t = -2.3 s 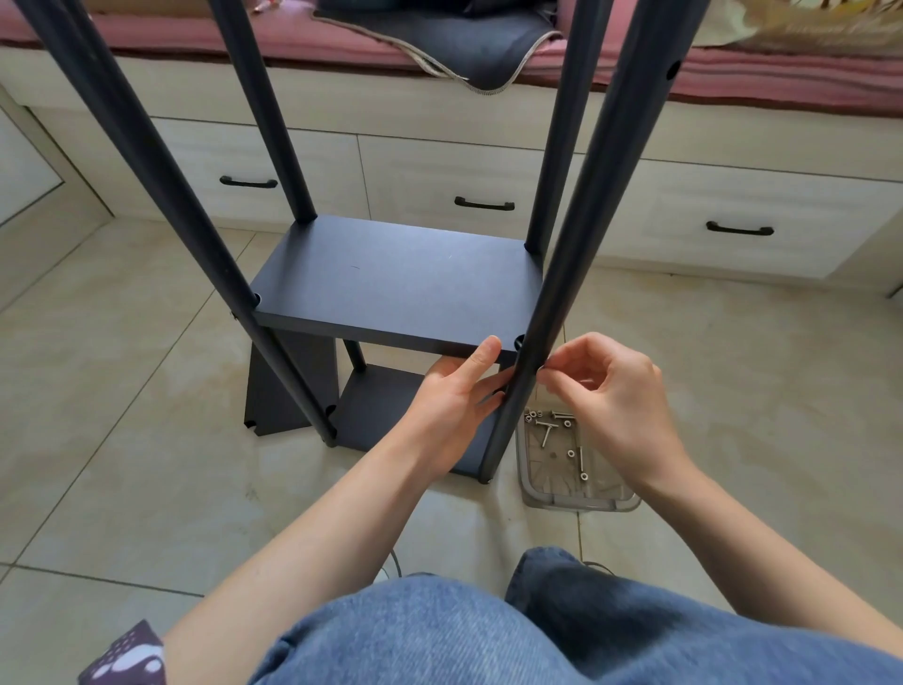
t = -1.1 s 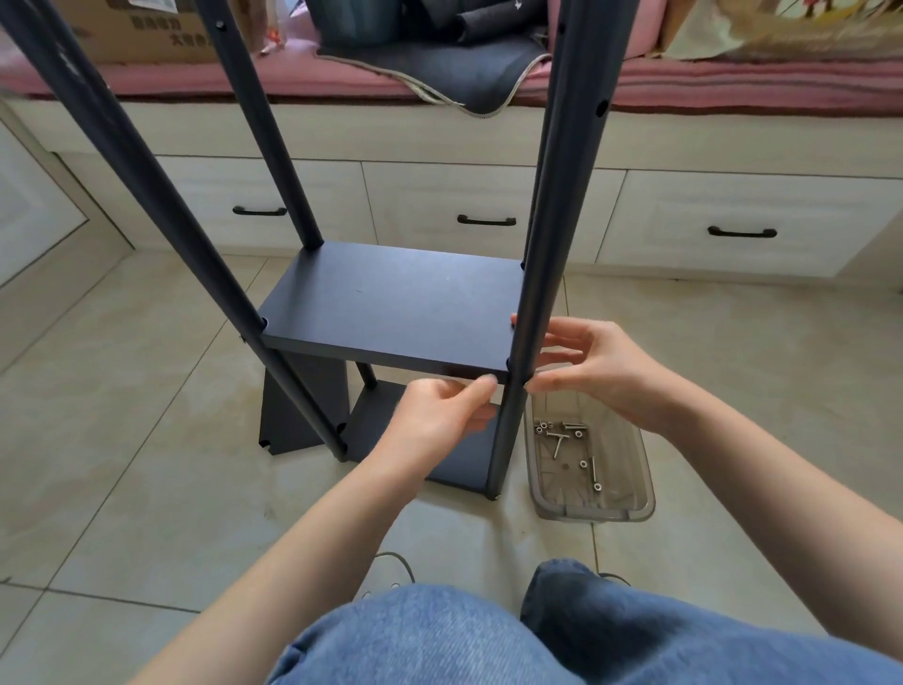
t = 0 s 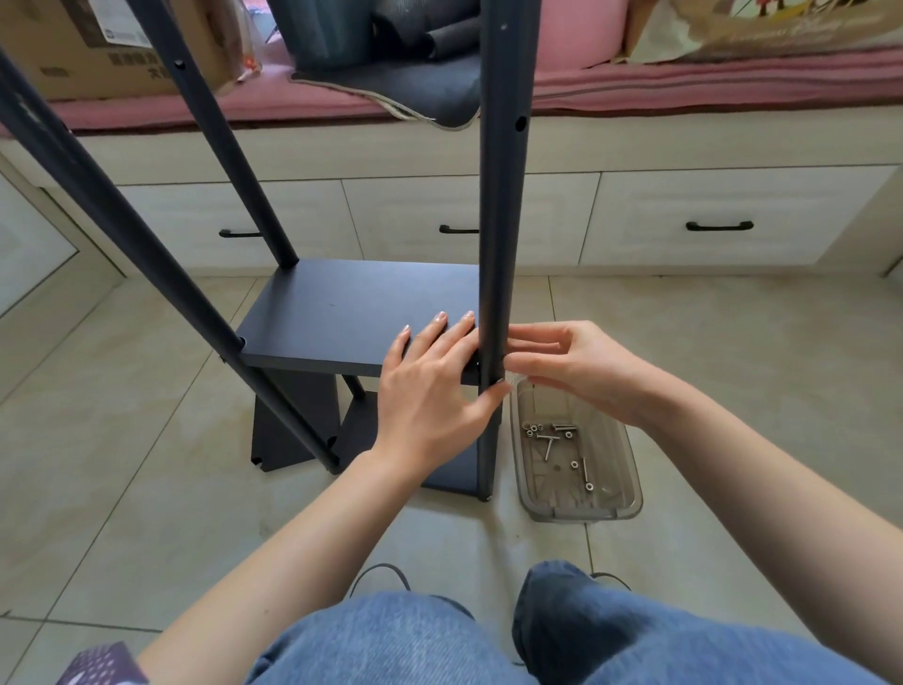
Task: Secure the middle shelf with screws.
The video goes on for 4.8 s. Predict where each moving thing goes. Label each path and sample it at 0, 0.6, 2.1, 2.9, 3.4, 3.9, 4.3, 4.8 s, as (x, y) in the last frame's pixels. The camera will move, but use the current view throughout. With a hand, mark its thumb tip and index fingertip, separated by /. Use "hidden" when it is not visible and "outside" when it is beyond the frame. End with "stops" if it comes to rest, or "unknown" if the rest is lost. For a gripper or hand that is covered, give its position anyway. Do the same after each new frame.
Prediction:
dark metal shelf rack: (370, 314) (382, 311) (394, 312) (350, 302) (233, 296) (126, 322) (97, 346) (142, 423)
translucent plastic hardware box: (576, 452) (576, 452) (630, 444) stops
left hand: (510, 375)/(487, 319) (505, 371)/(486, 334) (511, 368)/(490, 331) (476, 340)/(456, 340) (335, 299)/(322, 275) (190, 313)/(158, 296) (82, 370)/(85, 342) (119, 458)/(129, 428)
right hand: (504, 365)/(488, 330) (566, 487)/(564, 463) (579, 389)/(580, 399) (476, 350)/(470, 368) (386, 317)/(380, 335) (284, 314)/(285, 331) (219, 330)/(221, 345) (231, 387)/(241, 394)

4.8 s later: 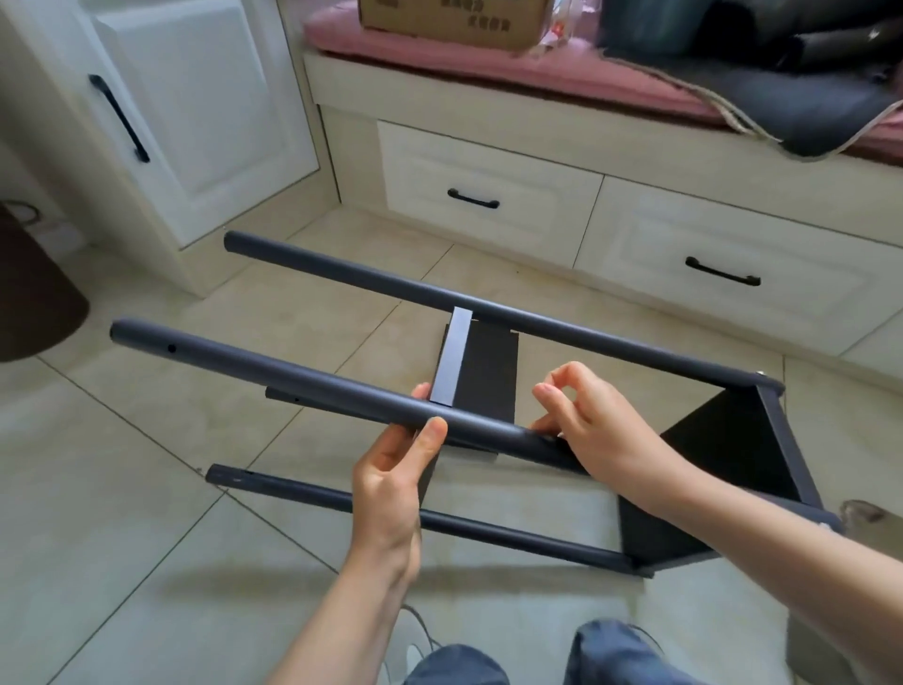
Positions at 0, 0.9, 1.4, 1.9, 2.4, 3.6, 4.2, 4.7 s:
dark metal shelf rack: (446, 388) (414, 428) stops
left hand: (441, 426)/(432, 388) (394, 482)/(392, 443) (402, 499)/(394, 467) (393, 497)/(390, 467) stops
right hand: (533, 383)/(539, 394) (439, 448)/(429, 450) (403, 466)/(401, 474) (400, 466)/(401, 475) (401, 472)/(402, 476) (397, 466)/(396, 489) stops

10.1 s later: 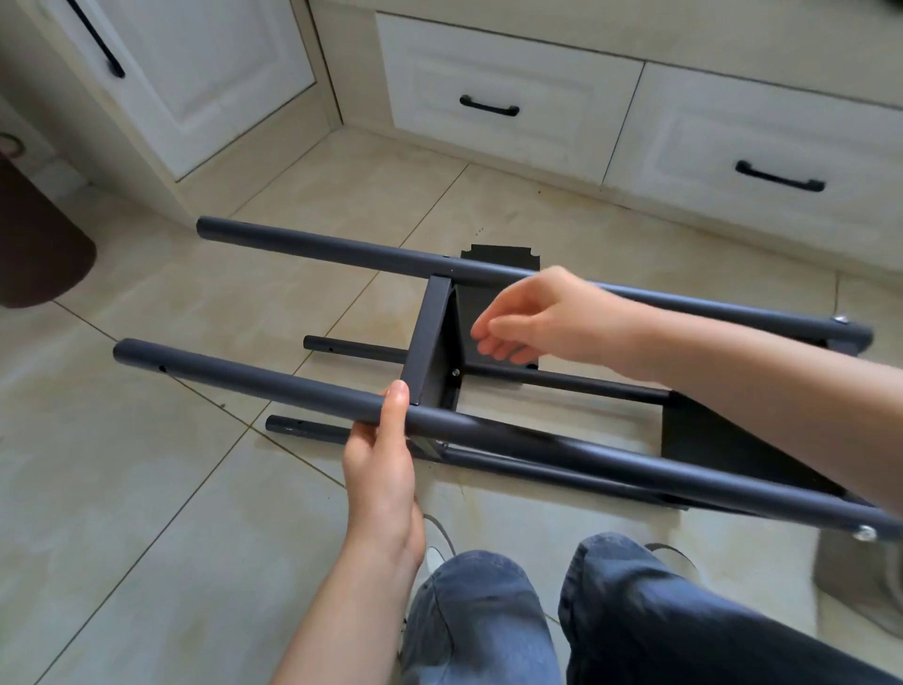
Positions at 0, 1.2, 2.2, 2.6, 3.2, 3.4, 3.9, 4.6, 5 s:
dark metal shelf rack: (436, 360) (481, 287) (801, 210) outside (816, 238) (819, 244) (833, 263) outside (894, 255)
silver screw: hidden hidden (657, 303) (712, 315) hidden hidden hidden hidden hidden
left hand: (395, 384)/(401, 390) (424, 306)/(437, 293) (760, 365)/(691, 236) (767, 387)/(721, 263) (650, 351)/(637, 272) (654, 360)/(647, 285) (659, 378)/(620, 270) (807, 390)/(867, 290) (788, 385)/(870, 289)
right hand: (490, 323)/(474, 338) (603, 214)/(587, 188) outside outside (815, 464)/(821, 430) (816, 464)/(819, 437) (870, 474)/(861, 424) outside outside

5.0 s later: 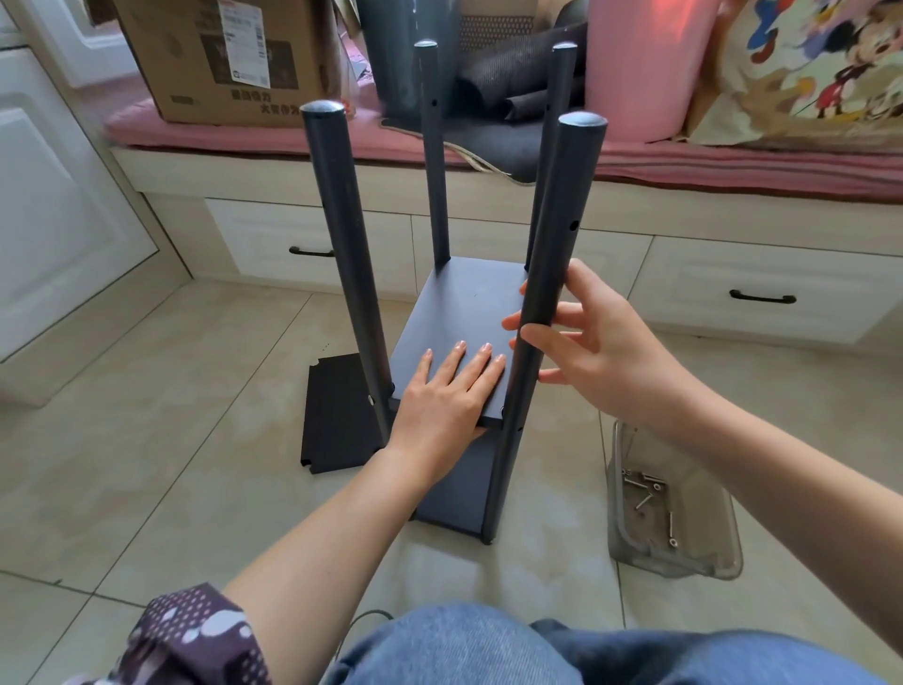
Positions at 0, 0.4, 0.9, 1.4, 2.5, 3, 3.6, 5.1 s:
dark metal shelf rack: (460, 333) (460, 331) (465, 331) (480, 330) (482, 336) (469, 334) stops
silver screw: (643, 500) (643, 500) (643, 500) (643, 500) hidden (604, 504) (567, 435) (538, 426)
left hand: (484, 413)/(495, 346) (515, 445)/(509, 354) (529, 432)/(506, 353) (535, 424)/(507, 366) (537, 424)/(512, 363) stops
right hand: (523, 326)/(523, 292) (516, 325)/(525, 291) (550, 341)/(539, 328) (651, 491)/(650, 476) (632, 499)/(626, 503) (610, 499)/(618, 505) (574, 453)/(579, 450) (539, 432)/(544, 433)

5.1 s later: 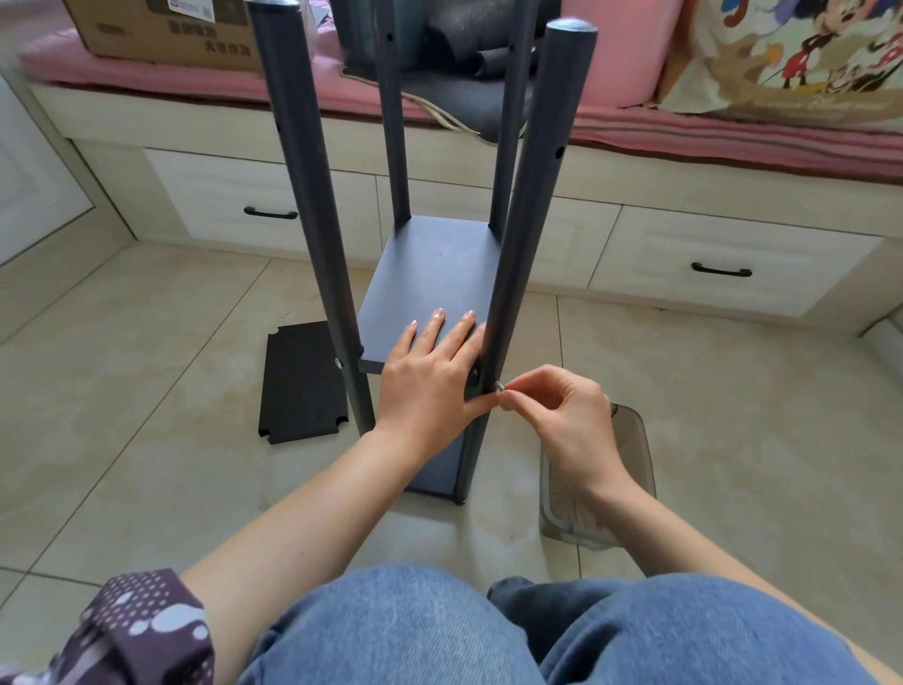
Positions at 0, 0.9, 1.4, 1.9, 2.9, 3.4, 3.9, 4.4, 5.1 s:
left hand: (502, 392)/(476, 324) (493, 407)/(474, 315) (492, 405)/(475, 314) (491, 408)/(474, 315) (502, 377)/(475, 319) stops
right hand: (500, 392)/(505, 393) (494, 387)/(503, 388) (489, 386)/(502, 385) (497, 385)/(503, 382) (490, 339)/(477, 347) (477, 338)/(477, 346) (538, 389)/(535, 387) (600, 488)/(588, 491) (600, 500)/(586, 492)

